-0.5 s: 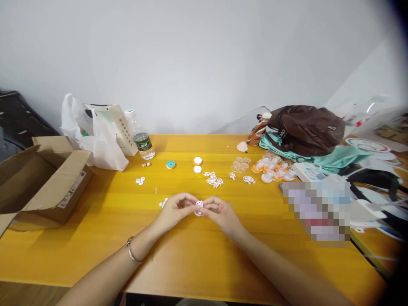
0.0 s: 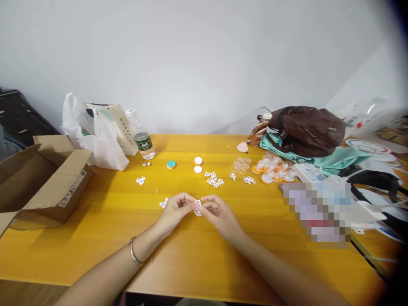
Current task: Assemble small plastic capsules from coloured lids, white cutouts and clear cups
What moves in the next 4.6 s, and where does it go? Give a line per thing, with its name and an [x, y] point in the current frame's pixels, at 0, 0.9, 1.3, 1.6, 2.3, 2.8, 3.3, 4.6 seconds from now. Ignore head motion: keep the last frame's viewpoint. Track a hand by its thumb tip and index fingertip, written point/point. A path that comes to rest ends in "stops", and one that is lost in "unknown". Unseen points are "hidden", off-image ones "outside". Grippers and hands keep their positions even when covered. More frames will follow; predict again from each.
small white cutout: hidden hidden [206, 182] [188, 189] [195, 204] [197, 205] [197, 205] hidden
left hand: [198, 203]/[196, 204] [205, 185]/[210, 181] [206, 184]/[206, 185] [189, 191]/[188, 190] [193, 205]/[200, 203] [192, 204]/[202, 202] [192, 205]/[202, 203] [199, 207]/[202, 206]
right hand: [199, 212]/[202, 203] [200, 214]/[195, 209] [201, 211]/[197, 206] [204, 206]/[201, 202] [201, 209]/[197, 205] stops

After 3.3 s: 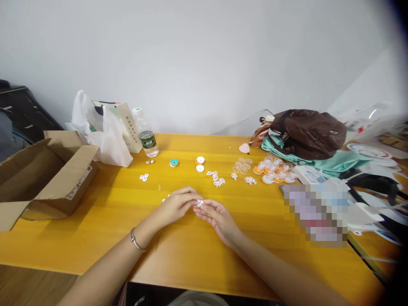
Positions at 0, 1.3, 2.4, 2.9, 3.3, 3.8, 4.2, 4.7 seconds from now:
round white and orange capsule base: hidden [201, 207] [202, 207] [205, 212] [206, 213] [204, 206] [212, 190] [214, 186]
white patterned cutout: [200, 203] [200, 204] [202, 205] [205, 210] [206, 211] [204, 204] [211, 181] [212, 173]
clear plastic cup: hidden hidden hidden hidden [241, 167] [200, 186] [208, 176] [213, 168]
left hand: [195, 201]/[205, 200] [201, 204]/[205, 203] [203, 209]/[206, 201] [227, 171]/[232, 163] [241, 169]/[244, 166] [200, 183]/[203, 175] [205, 177]/[211, 162] [209, 172]/[216, 156]
right hand: [204, 205]/[200, 204] [200, 213]/[201, 203] [201, 213]/[201, 203] [207, 221]/[204, 209] [208, 221]/[205, 209] [203, 216]/[202, 207] [209, 200]/[201, 184] [211, 195]/[206, 181]

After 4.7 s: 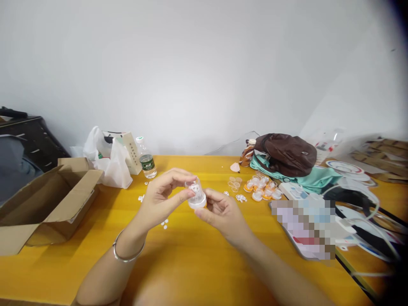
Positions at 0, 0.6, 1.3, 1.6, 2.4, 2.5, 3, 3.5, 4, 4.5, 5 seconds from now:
left hand: [192, 192]/[196, 180] [195, 189]/[193, 182] [189, 190]/[193, 183] [194, 193]/[193, 187] [191, 185]/[198, 170] [192, 187]/[196, 169] [189, 186]/[199, 164] [186, 181]/[198, 171] [185, 181]/[199, 168] [198, 191]/[205, 191] [191, 200]/[204, 194]
right hand: [195, 210]/[192, 198] [195, 204]/[193, 191] [200, 211]/[193, 209] [195, 207]/[193, 205] [196, 205]/[191, 201] [195, 205]/[191, 202] [195, 204]/[192, 199] [196, 203]/[191, 197] [195, 209]/[191, 202] [194, 206]/[195, 205] [197, 202]/[190, 201]

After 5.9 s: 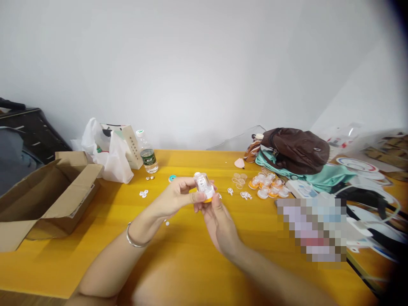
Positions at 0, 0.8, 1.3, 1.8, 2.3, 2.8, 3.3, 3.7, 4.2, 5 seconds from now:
round white and orange capsule base: [208, 194] [209, 200] [205, 204] [206, 201] [201, 196] [201, 193] [208, 215] [254, 168] [252, 176] hidden
white patterned cutout: [203, 184] [205, 188] [202, 192] [203, 189] [200, 187] [201, 187] [212, 210] hidden hidden hidden
clear plastic cup: [203, 182] [205, 186] [202, 189] [202, 187] [200, 185] [201, 185] [212, 209] [258, 165] hidden hidden
left hand: [206, 196]/[212, 192] [209, 200]/[214, 198] [202, 206]/[214, 194] [204, 202]/[212, 197] [203, 196]/[208, 180] [204, 189]/[208, 178] [209, 229]/[208, 201] [203, 255]/[205, 220] unknown
right hand: [216, 194]/[200, 197] [221, 198]/[203, 200] [214, 201]/[198, 203] [215, 199]/[197, 202] [210, 190]/[202, 192] [208, 190]/[201, 189] [211, 215]/[211, 210] [254, 168]/[257, 165] [253, 175]/[253, 171] [214, 234]/[208, 215]

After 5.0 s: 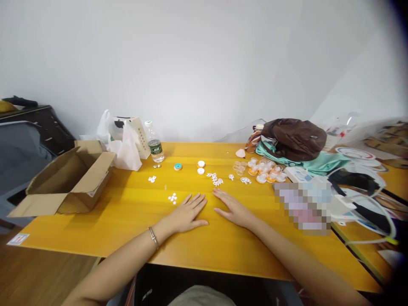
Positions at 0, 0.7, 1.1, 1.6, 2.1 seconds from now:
small white plastic ring: hidden hidden [154, 179] [175, 192] [204, 209]
left hand: [207, 225]/[208, 199] [148, 175]/[151, 171] [153, 175]/[153, 175] [207, 210]/[207, 212] [181, 167]/[180, 161]

